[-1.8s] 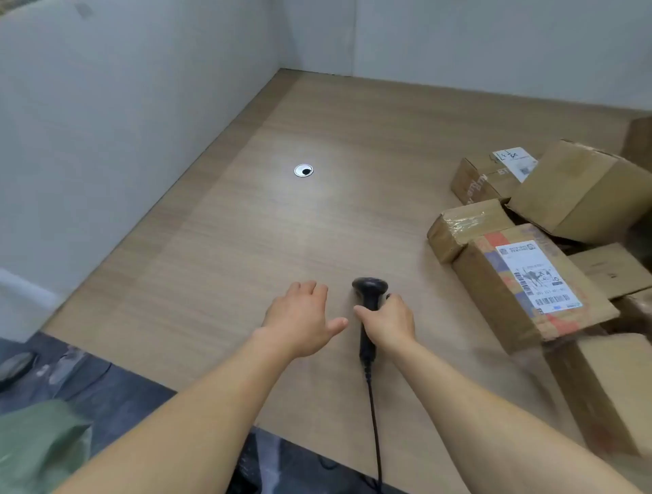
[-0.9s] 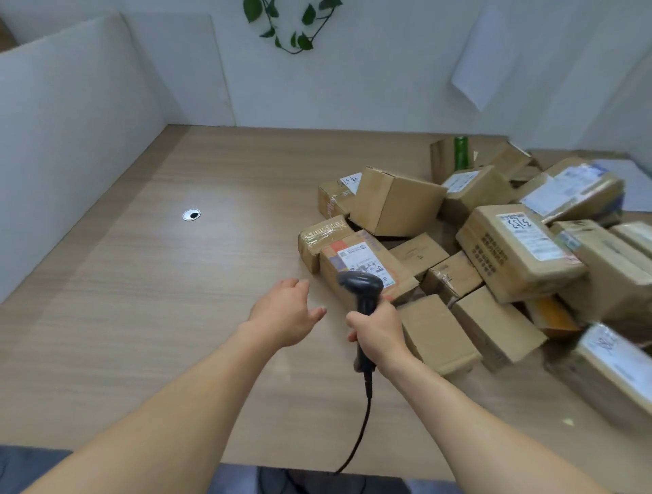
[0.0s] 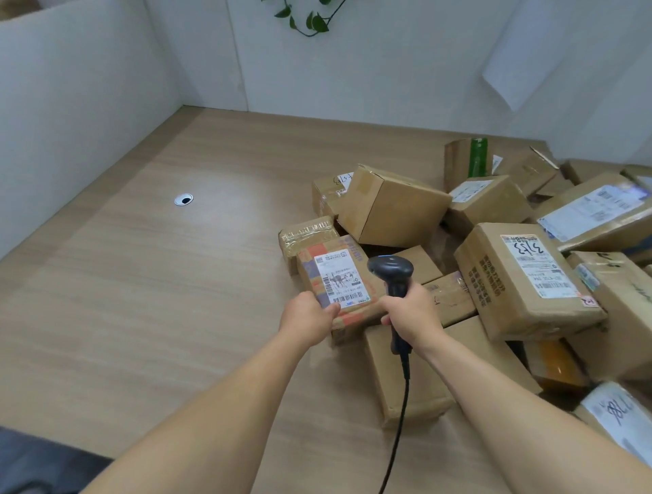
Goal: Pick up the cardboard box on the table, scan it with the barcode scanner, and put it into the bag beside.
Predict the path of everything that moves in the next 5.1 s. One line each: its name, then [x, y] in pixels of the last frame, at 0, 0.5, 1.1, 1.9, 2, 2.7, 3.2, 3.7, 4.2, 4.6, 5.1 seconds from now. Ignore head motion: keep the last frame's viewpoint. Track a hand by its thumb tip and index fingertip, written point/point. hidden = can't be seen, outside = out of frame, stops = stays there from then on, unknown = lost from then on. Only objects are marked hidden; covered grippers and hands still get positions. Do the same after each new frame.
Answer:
black barcode scanner: [395, 287] [340, 298] [298, 327] [277, 322] [272, 318] [143, 321] [110, 356] [62, 454] outside outside hidden
cardboard box with colorful tape: [341, 284] [308, 286] [263, 319] [230, 296] [218, 286] [91, 283] [44, 310] outside outside outside hidden
left hand: [335, 302]/[321, 304] [292, 311]/[287, 311] [250, 354]/[241, 333] [210, 344]/[197, 289] [188, 336]/[182, 275] [37, 323]/[74, 231] outside/[24, 242] outside outside outside unknown
right hand: [378, 299]/[383, 287] [325, 312]/[327, 297] [286, 342]/[287, 331] [261, 350]/[266, 332] [260, 346]/[258, 329] [149, 355]/[147, 347] [72, 428]/[89, 291] outside/[38, 374] outside unknown

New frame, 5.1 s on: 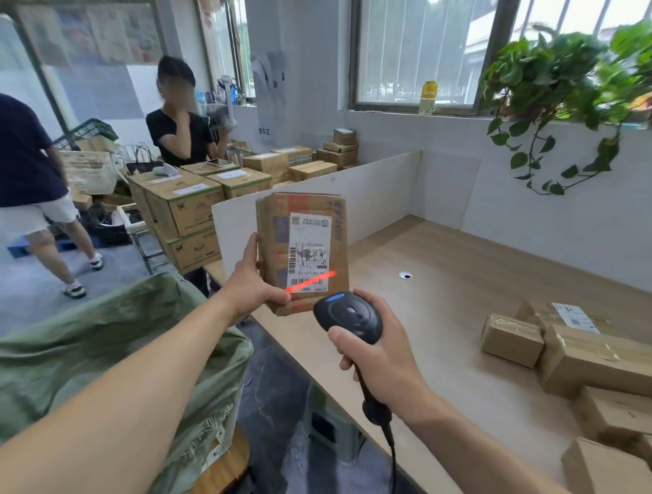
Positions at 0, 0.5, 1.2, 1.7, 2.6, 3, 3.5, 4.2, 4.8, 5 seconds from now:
black barcode scanner: [352, 328] [300, 321] [238, 311] [164, 331] [303, 322] [516, 372] outside outside outside [651, 488]
cardboard box with colorful tape: [303, 252] [256, 244] [205, 250] [119, 331] [141, 386] stops
small cardboard box with yellow-marked label: [606, 470] [606, 470] [606, 470] [606, 470] [606, 470] [606, 470] [606, 470] [610, 481] [557, 445] [549, 439]
left hand: [297, 302]/[257, 232] [250, 299]/[213, 230] [192, 303]/[153, 241] [100, 361]/[63, 328] [272, 309]/[261, 289] [442, 345]/[428, 320] outside/[619, 456] outside/[612, 478] outside/[576, 436] [547, 477]/[551, 447]
right hand: [331, 337]/[343, 295] [274, 328]/[293, 288] [211, 321]/[234, 278] [134, 346]/[162, 304] [282, 329]/[301, 296] [493, 373]/[505, 337] outside outside [628, 467]/[643, 443] [625, 468]/[650, 450]

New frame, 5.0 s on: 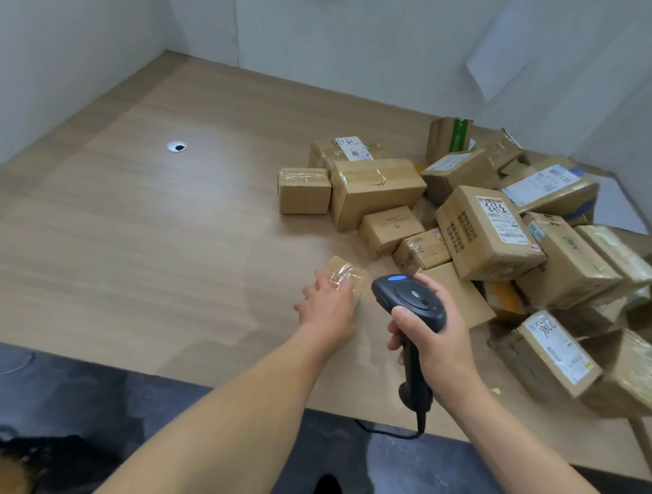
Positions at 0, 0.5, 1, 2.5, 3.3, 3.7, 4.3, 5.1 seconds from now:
black barcode scanner: [412, 317] [323, 286] [85, 281] outside hidden hidden hidden [289, 218]
small cardboard box with yellow-marked label: [339, 287] [245, 257] [78, 234] outside outside hidden outside hidden
left hand: [342, 320]/[343, 290] [232, 288]/[215, 239] [14, 251]/[45, 179] outside unknown
right hand: [392, 314]/[409, 275] [295, 288]/[324, 245] [49, 331]/[67, 227] outside unknown

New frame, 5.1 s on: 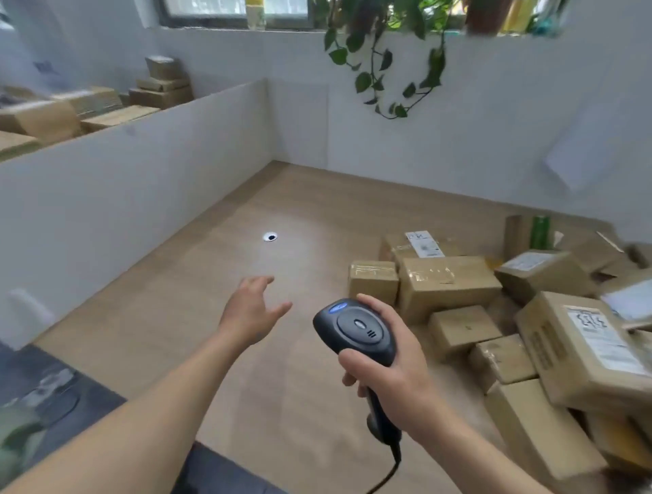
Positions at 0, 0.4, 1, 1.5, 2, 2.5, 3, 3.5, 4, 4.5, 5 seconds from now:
black barcode scanner: [361, 342] [543, 357] [568, 354] [519, 341] [380, 363] [339, 374] [312, 373] [301, 378] [215, 363] [158, 357] [110, 373]
large plain cardboard box with label: [448, 286] [448, 286] [454, 287] [399, 307] [286, 379] [277, 377] [262, 376] [227, 371] [172, 290] [114, 275] [92, 322]
left hand: [288, 303]/[270, 279] [448, 306]/[431, 268] [434, 304]/[427, 272] [384, 310]/[363, 303] [250, 377]/[238, 360] [275, 405]/[261, 348] [284, 390]/[255, 364] [224, 396]/[205, 341] [151, 351]/[128, 271] [101, 340]/[62, 259] [25, 369]/[51, 271]
right hand: [339, 364]/[351, 303] [526, 369]/[528, 321] [552, 362]/[554, 322] [502, 349]/[509, 309] [360, 374]/[377, 324] [314, 382]/[341, 328] [288, 384]/[315, 329] [274, 393]/[302, 332] [185, 381]/[214, 320] [123, 376]/[157, 311] [76, 435]/[102, 328]

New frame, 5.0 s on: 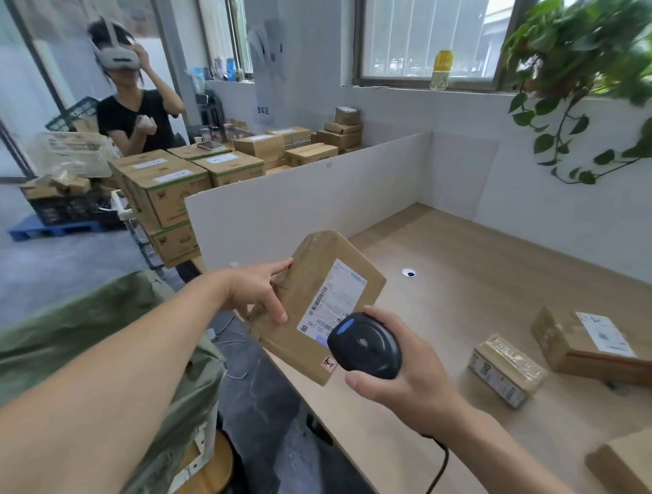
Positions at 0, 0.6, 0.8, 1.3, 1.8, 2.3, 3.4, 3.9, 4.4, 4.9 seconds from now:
black barcode scanner: [367, 349] [381, 362] [387, 362] [386, 365] [276, 353] [121, 348] [257, 367] outside outside outside
large plain cardboard box with label: [317, 306] [304, 315] [301, 318] [288, 316] [220, 311] [105, 335] [110, 385] stops
small taped box with handwritten label: [506, 371] [506, 371] [506, 371] [506, 371] [506, 371] [506, 371] [506, 371] [506, 371] [498, 367] [490, 382]
left hand: [283, 324]/[295, 261] [275, 330]/[291, 265] [276, 333]/[291, 267] [260, 339]/[272, 264] [162, 355]/[171, 275] [37, 372]/[40, 319] [185, 320]/[176, 304] [452, 370]/[428, 339] [559, 394]/[543, 351] [513, 374]/[530, 341]
right hand: [349, 384]/[358, 314] [373, 404]/[363, 328] [378, 405]/[368, 329] [381, 411]/[366, 318] [263, 396]/[265, 316] [96, 387]/[120, 316] [232, 405]/[256, 325] outside outside outside

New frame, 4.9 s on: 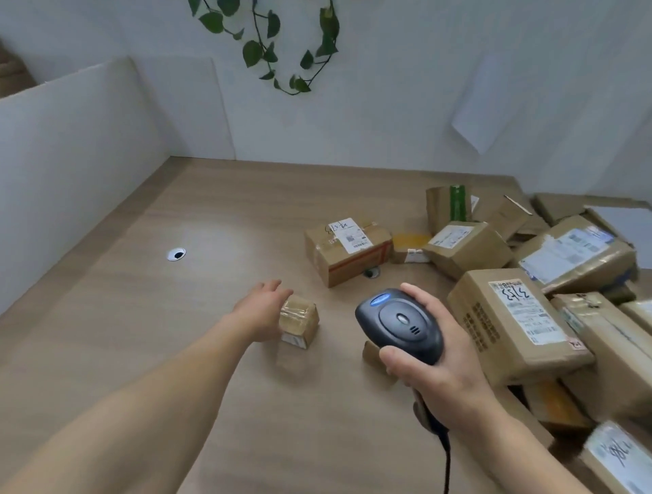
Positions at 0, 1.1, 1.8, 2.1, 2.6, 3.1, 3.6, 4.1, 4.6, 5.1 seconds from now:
black barcode scanner: [403, 336] [321, 357] outside outside outside hidden hidden hidden hidden hidden
small taped box with handwritten label: [296, 321] [266, 312] [179, 352] [135, 363] outside outside outside outside outside hidden
left hand: [280, 333]/[288, 287] [254, 335]/[216, 284] [166, 444]/[54, 367] [86, 470]/outside outside outside unknown
right hand: [383, 364]/[399, 288] [292, 390]/[311, 303] outside/[248, 438] outside/[148, 476] outside unknown

